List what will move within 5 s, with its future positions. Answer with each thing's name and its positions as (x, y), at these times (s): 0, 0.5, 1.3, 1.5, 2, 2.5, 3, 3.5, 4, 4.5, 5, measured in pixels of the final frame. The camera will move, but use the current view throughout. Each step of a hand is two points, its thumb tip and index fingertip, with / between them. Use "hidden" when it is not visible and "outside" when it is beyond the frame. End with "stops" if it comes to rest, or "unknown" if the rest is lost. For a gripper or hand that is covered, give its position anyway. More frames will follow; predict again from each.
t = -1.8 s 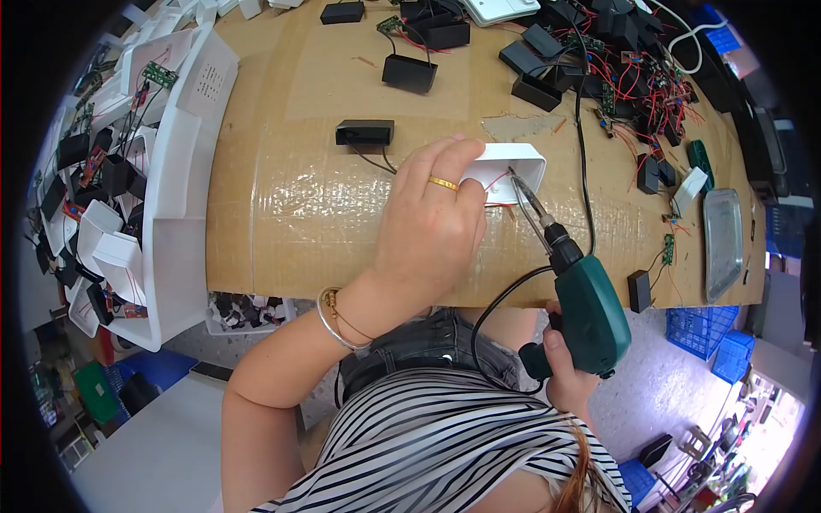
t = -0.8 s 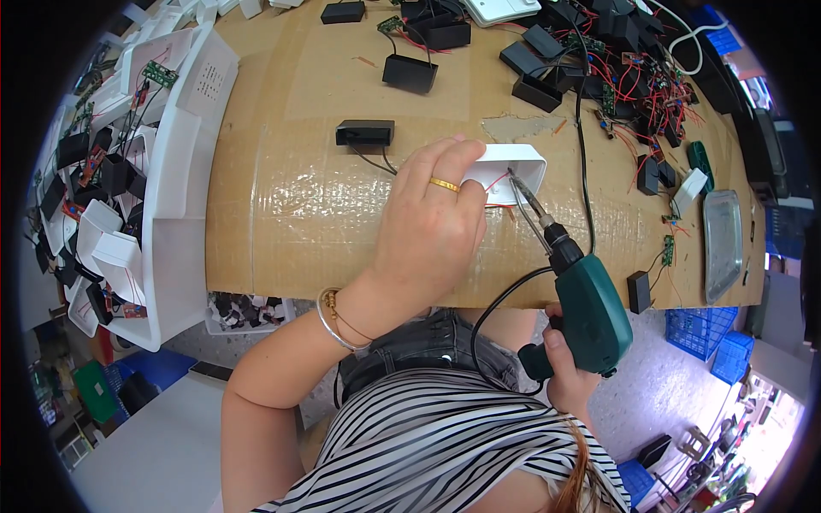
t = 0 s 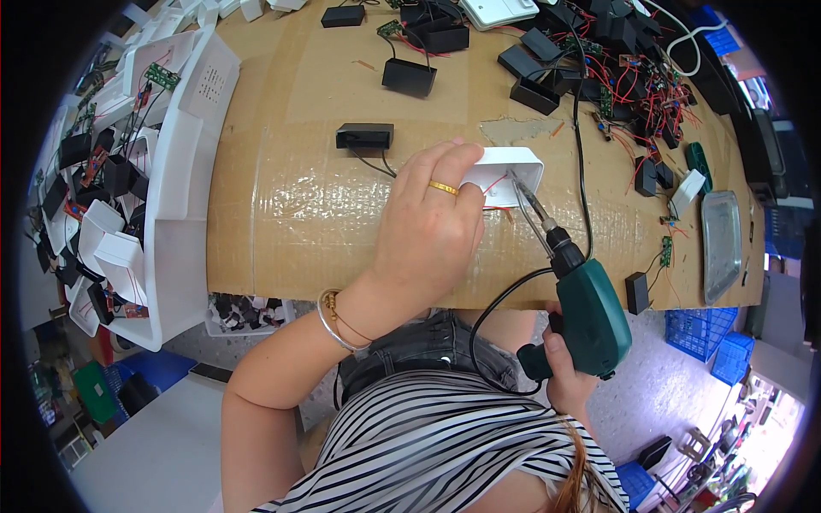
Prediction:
green soldering gun: (589, 314) (590, 316) (592, 318) (594, 318) (595, 313) (592, 310) (590, 305) (593, 303) (594, 301) (597, 315) (622, 332)
black box with wired circuit board: (364, 136) (364, 136) (368, 137) (372, 140) (375, 148) (374, 150) (374, 150) (376, 150) stops
left hand: (471, 213)/(464, 199) (472, 211)/(466, 197) (485, 188)/(480, 175) (489, 185)/(484, 175) (489, 190)/(489, 178) (490, 191)/(486, 176) (491, 193)/(487, 174) (496, 187)/(489, 174) (493, 192)/(489, 176) (492, 194)/(489, 178) (499, 191)/(493, 173)

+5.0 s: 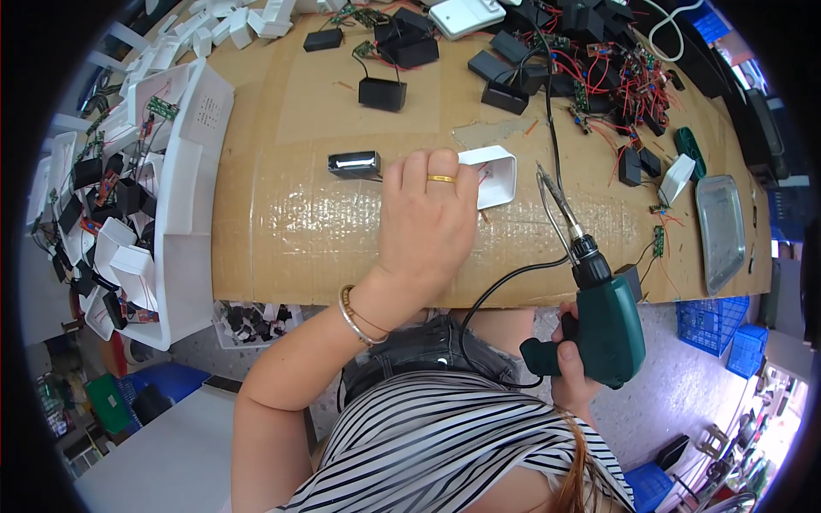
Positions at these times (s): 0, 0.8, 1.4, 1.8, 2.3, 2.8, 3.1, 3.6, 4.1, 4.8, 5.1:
green soldering gun: (607, 326) (633, 226) (633, 222) (635, 233) (638, 230) (639, 227) (640, 229) (648, 232) (613, 232) (617, 239) (648, 260)
white plastic case: (482, 177) (97, 88) (114, 167) stops
black box with wired circuit board: (354, 164) (133, 249) hidden hidden hidden hidden hidden hidden hidden hidden hidden
white plastic case: hidden hidden hidden (275, 8) outside (439, 187) stops
black box with wired circuit board: (381, 94) (381, 94) (381, 94) (381, 94) (381, 94) (381, 94) (381, 94) (313, 116) (412, 284) (360, 267) (341, 261)
left hand: (468, 194)/(460, 178) (111, 113)/(85, 109) (204, 37)/(166, 44) (301, 13)/outside outside (434, 182)/(403, 155) (391, 60)/(343, 47) (332, 110)/(336, 104) (456, 258)/(464, 255) (459, 287)/(470, 275) (389, 205)/(383, 200)
right hand: (563, 348)/(574, 304) (627, 248)/(598, 221) (631, 248)/(601, 221) (633, 260)/(599, 232) (638, 255)/(603, 229) (635, 254)/(601, 225) (637, 255)/(602, 226) (642, 258)/(607, 227) (520, 286)/(559, 215) (524, 289)/(547, 225) (553, 290)/(587, 231)

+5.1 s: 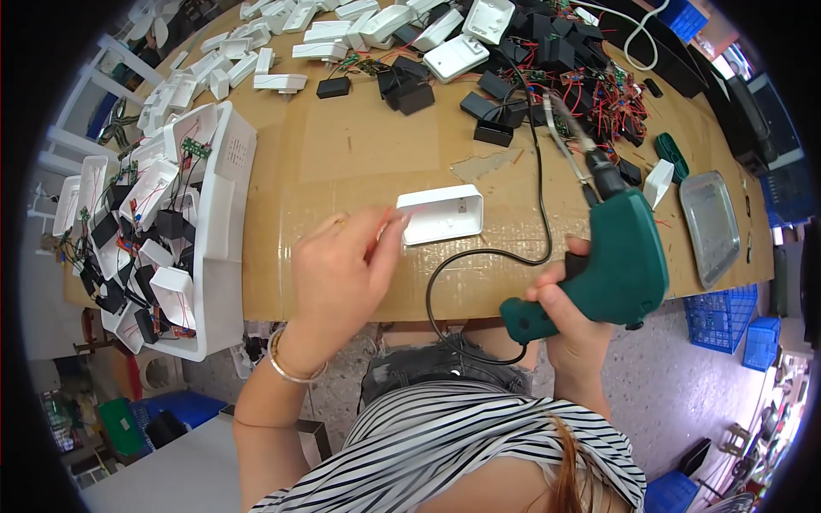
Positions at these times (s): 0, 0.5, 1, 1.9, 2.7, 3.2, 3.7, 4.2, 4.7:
green soldering gun: (623, 256) (611, 307) (563, 331) (556, 319) (556, 316) (557, 316) (561, 323) (574, 341) (567, 336)
white plastic case: (440, 214) (447, 213) (453, 212) stops
black box with wired circuit board: (363, 281) (338, 275) stops
left hand: (402, 231)/(397, 228) (446, 234)/(438, 230) (450, 235)/(439, 229) (452, 233)/(443, 229) (453, 232)/(442, 230) (454, 233)/(443, 231) (454, 232)/(442, 232) (470, 248)/(457, 212) (452, 237)/(444, 224)
right hand: (543, 292)/(569, 240) (540, 330)/(563, 281) (521, 357)/(535, 317) (518, 350)/(534, 312) (518, 346)/(531, 318) (518, 346)/(532, 319) (522, 352)/(533, 320) (535, 367)/(547, 325) (523, 365)/(538, 329)

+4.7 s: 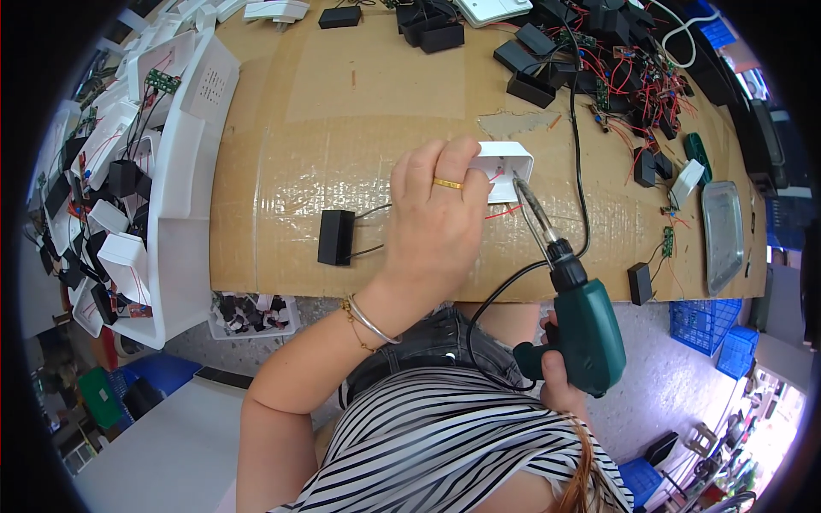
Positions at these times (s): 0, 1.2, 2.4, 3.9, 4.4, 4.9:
green soldering gun: (588, 331) (584, 311) (605, 345) (608, 346) (615, 347) (602, 341)
white plastic case: (491, 172) (495, 172) (497, 173) (497, 183) (505, 159) (507, 165)
black box with wired circuit board: (336, 237) (338, 237) (340, 237) (337, 235) (354, 230) (356, 234)
left hand: (478, 202)/(471, 185) (479, 200)/(478, 192) (480, 203)/(477, 192) (480, 232)/(485, 193) (505, 239)/(499, 206) (504, 190)/(500, 179)
right hand: (540, 359)/(553, 316) (541, 339)/(551, 307) (564, 364)/(568, 318) (574, 371)/(574, 321) (581, 370)/(578, 321) (563, 367)/(566, 319)

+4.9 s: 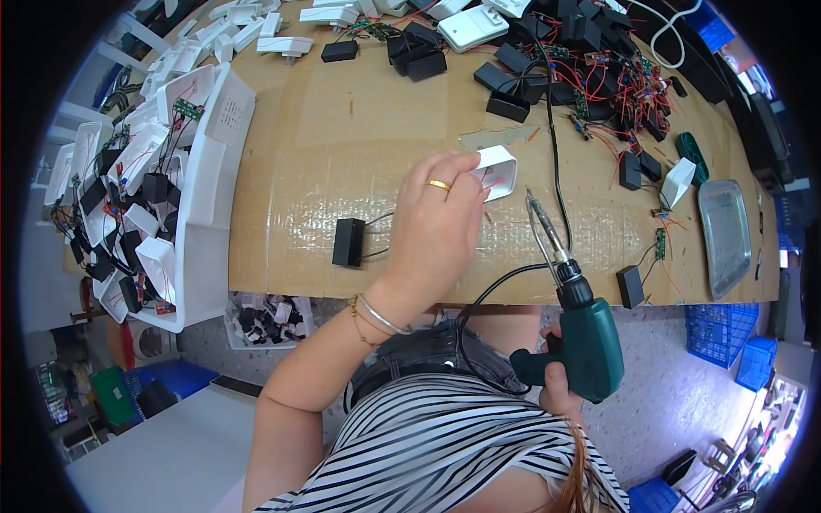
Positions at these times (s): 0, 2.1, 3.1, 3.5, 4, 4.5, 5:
green soldering gun: (589, 344) (577, 284) (602, 305) (605, 307) (597, 290) (598, 275) (591, 288)
white plastic case: (480, 177) (481, 172) (481, 171) (481, 172) (433, 140) (49, 188) (85, 146)
left hand: (479, 201)/(473, 191) (472, 192)/(470, 174) (473, 190)/(471, 175) (481, 196)/(475, 170) (422, 177)/(390, 107) (105, 141)/(72, 155) (347, 21)/(323, 12)
right hand: (546, 368)/(554, 324) (539, 310)/(553, 284) (566, 331)/(569, 286) (571, 331)/(572, 287) (564, 319)/(567, 280) (566, 301)/(573, 264) (557, 312)/(564, 277)

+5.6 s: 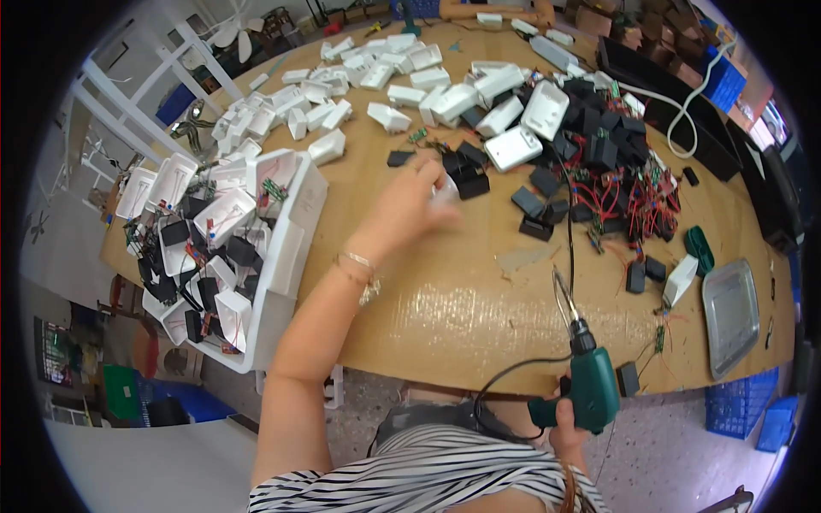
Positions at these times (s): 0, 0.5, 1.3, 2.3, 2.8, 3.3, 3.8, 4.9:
green soldering gun: (593, 386) (596, 381) (599, 382) (639, 359) (576, 318) (704, 279) (682, 352) (593, 377)
white plastic case: (440, 189) (492, 290) (485, 297) stops
brown circuit board with red wires and black box: hidden hidden (393, 239) (414, 288) (466, 348) (383, 319) (397, 307) (459, 377)
brown circuit board with red wires and black box: hidden hidden (422, 217) (448, 269) (496, 333) (612, 276) (583, 269) (583, 269)
left hand: (454, 213)/(439, 182) (491, 322)/(489, 257) (415, 251)/(380, 224) (428, 280)/(433, 232) (466, 351)/(473, 325) (386, 294)/(397, 281) (415, 287)/(420, 275) (482, 371)/(493, 359)
right hand: (559, 404)/(573, 373) (561, 399)/(572, 369) (565, 400)/(582, 367) (579, 385)/(604, 332) (495, 353)/(521, 308) (642, 282)/(670, 256) (634, 351)/(663, 316) (520, 388)/(550, 349)

